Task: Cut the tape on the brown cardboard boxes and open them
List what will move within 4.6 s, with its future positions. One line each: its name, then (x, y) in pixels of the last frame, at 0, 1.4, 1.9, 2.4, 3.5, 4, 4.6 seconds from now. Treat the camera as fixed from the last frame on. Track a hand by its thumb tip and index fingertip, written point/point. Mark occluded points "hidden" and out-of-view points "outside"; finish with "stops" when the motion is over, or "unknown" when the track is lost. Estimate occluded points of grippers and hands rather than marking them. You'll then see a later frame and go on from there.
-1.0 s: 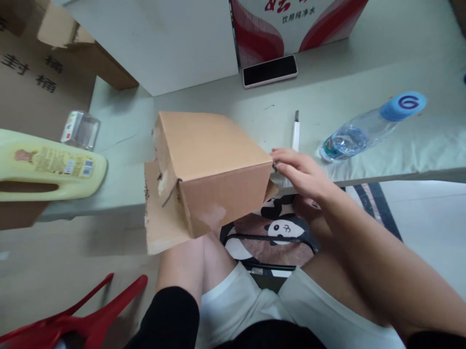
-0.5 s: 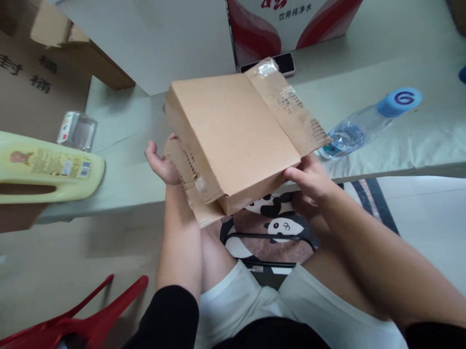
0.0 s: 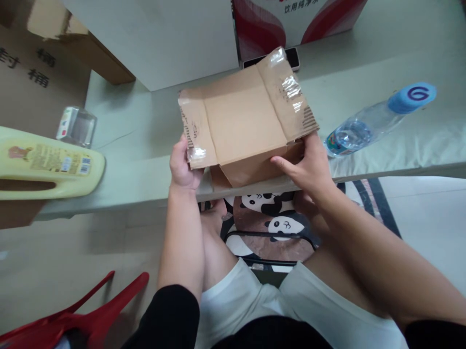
brown cardboard box: (246, 121) (240, 148) (255, 165) (257, 157) hidden hidden hidden
right hand: (268, 159)/(287, 135) (304, 143)/(294, 147) (314, 147)/(295, 145) (301, 137)/(315, 108) unknown

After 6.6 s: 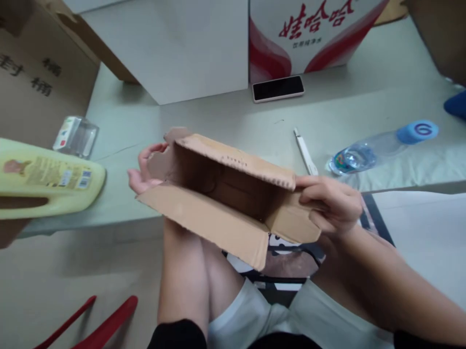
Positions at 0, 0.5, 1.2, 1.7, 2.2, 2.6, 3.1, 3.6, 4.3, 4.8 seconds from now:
brown cardboard box: (229, 194) (248, 176) (248, 177) (253, 172) (231, 156) (223, 121) (250, 117) (260, 140) (238, 177) (236, 175)
left hand: (128, 169)/(159, 152) (138, 173)/(209, 156) (142, 186)/(209, 165) (210, 159)/(213, 149) (171, 161)/(180, 150) (203, 153)/(211, 151) (223, 153)/(246, 163) (239, 159)/(234, 164) (202, 157)/(197, 145) (204, 158)/(195, 148)
right hand: (308, 202)/(301, 206) (311, 188)/(334, 153) (309, 180)/(298, 167) (306, 186)/(297, 170) (293, 168)/(282, 177) (284, 198)/(273, 167) (293, 202)/(291, 163) (304, 191)/(293, 175) (288, 210)/(280, 203) (298, 170)/(295, 159)

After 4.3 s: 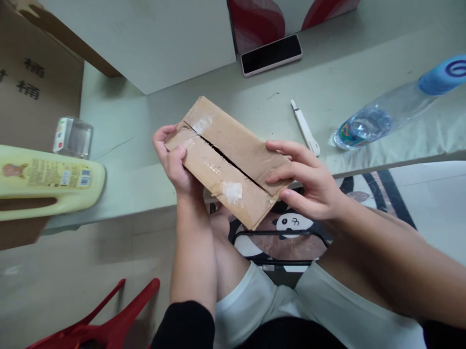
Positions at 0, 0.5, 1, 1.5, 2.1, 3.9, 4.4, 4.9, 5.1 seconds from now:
brown cardboard box: (229, 163) (231, 161) (235, 161) (231, 168) (226, 169) (197, 141) (227, 80) (240, 93) (241, 92)
white utility knife: (305, 128) (305, 128) (285, 127) hidden (210, 164) (282, 149) stops
left hand: (177, 142)/(174, 130) (181, 143)/(172, 133) (181, 142)/(174, 133) (191, 142)/(184, 132) (189, 145)/(184, 132) unknown
right hand: (277, 194)/(267, 186) (292, 148)/(289, 136) (296, 143)/(294, 133) (246, 160)/(219, 142) (246, 166)/(229, 154) (272, 154)/(263, 148) (275, 154)/(264, 136) (264, 165)/(270, 130) (265, 164)/(269, 128)

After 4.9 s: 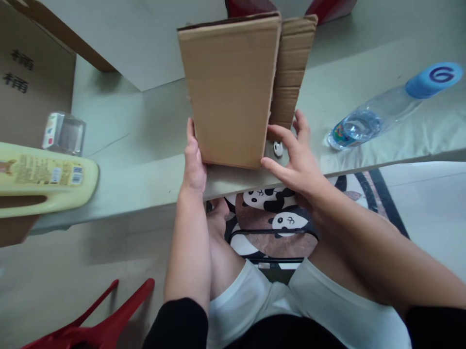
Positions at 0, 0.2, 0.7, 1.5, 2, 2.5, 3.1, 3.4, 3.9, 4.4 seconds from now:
brown cardboard box: (237, 92) (237, 91) (250, 96) (234, 86) (214, 71) (221, 75) (214, 71) (235, 76) (236, 89) (250, 107)
left hand: (192, 139)/(201, 116) (203, 141)/(207, 124) (211, 141)/(219, 133) (233, 167)/(201, 118) (225, 150)/(187, 120) (227, 156)/(186, 115) (215, 150)/(190, 120) (206, 153)/(194, 122) (215, 144)/(174, 121) (220, 157)/(205, 134)
right hand: (260, 163)/(266, 129) (261, 163)/(265, 128) (268, 172)/(269, 126) (265, 171)/(263, 126) (259, 181)/(255, 133) (262, 171)/(268, 122) (256, 186)/(253, 132) (261, 189)/(257, 140) (283, 156)/(286, 117) (277, 144)/(283, 122)

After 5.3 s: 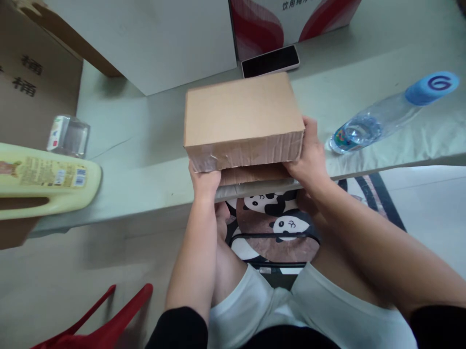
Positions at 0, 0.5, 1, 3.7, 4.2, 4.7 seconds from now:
brown cardboard box: (244, 126) (252, 118) (257, 111) hidden (268, 166) (263, 166)
left hand: (219, 154)/(208, 148) (227, 158)/(218, 138) (216, 146)/(209, 133) unknown

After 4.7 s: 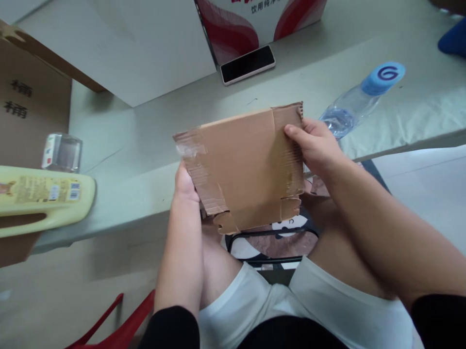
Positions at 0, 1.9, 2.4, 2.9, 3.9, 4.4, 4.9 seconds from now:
brown cardboard box: (244, 167) hidden outside hidden hidden hidden hidden
brown cardboard box: hidden outside outside outside outside (5, 175) (57, 194)
left hand: (191, 144)/(209, 152) (145, 166)/(153, 162) (163, 157)/(167, 159) (167, 150)/(169, 154) (125, 180)/(124, 181) (89, 207)/(86, 207) (74, 183)/(111, 162)

